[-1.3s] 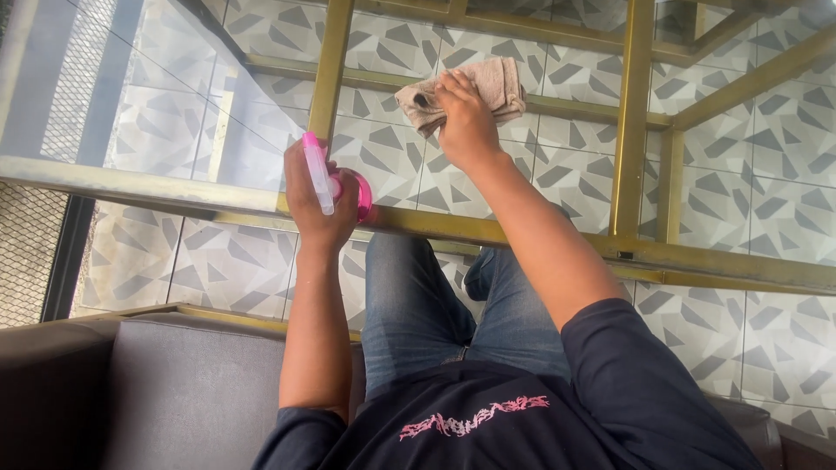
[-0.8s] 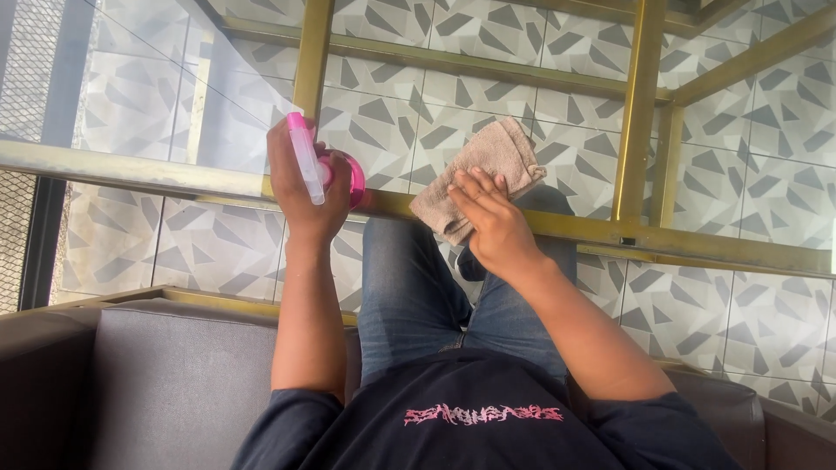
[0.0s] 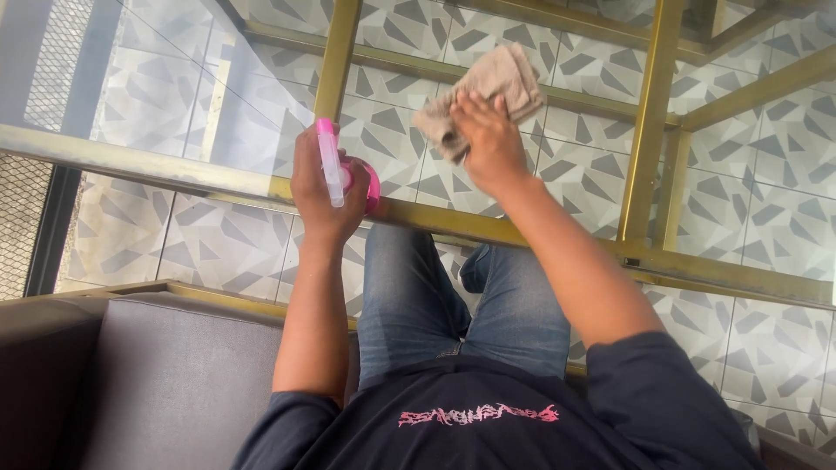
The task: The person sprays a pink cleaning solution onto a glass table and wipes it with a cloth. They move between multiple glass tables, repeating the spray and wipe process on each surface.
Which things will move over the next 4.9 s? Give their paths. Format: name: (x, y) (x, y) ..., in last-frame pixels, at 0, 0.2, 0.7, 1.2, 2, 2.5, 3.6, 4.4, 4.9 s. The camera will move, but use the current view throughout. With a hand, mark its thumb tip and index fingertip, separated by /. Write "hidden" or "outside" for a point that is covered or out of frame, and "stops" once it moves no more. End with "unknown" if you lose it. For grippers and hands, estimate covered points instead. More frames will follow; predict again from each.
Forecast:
pink spray bottle: (344, 174) (341, 171) (267, 165) (266, 163) (271, 166) (268, 157) (267, 154) (273, 159) (272, 159)
beige cleaning cloth: (481, 101) (477, 194) (435, 61) (419, 122) (362, 30) (413, 199) (490, 200) (440, 77) (526, 185)
left hand: (347, 161)/(339, 130) (346, 158)/(335, 127) (263, 151)/(252, 127) (267, 152)/(258, 128) (273, 150)/(255, 120) (271, 145)/(251, 114) (266, 144)/(256, 116) (269, 153)/(262, 129) (273, 146)/(263, 123)
right hand: (474, 132)/(450, 107) (480, 219)/(450, 195) (413, 76)/(402, 56) (417, 157)/(387, 135) (344, 55)/(329, 41) (430, 221)/(389, 223) (483, 221)/(463, 208) (438, 103)/(411, 78) (504, 201)/(496, 180)

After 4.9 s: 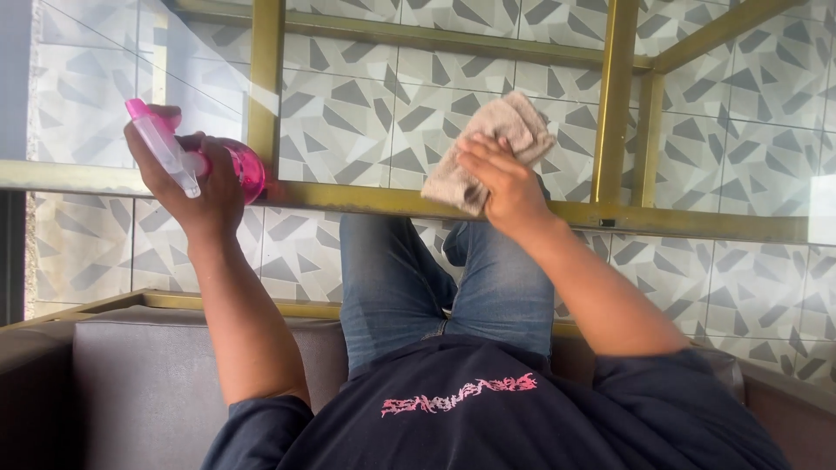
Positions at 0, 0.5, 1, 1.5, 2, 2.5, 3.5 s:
pink spray bottle: (199, 159) (199, 164) (349, 142) (426, 72) (418, 193) (399, 78) (402, 115)
beige cleaning cloth: (489, 153) (499, 154) (509, 156) (489, 29) (533, 169) (497, 53) hidden
left hand: (198, 144)/(178, 120) (201, 150)/(183, 131) (351, 125)/(348, 88) (431, 65)/(425, 10) (431, 181)/(427, 147) (402, 65)/(398, 24) (405, 108)/(407, 76)

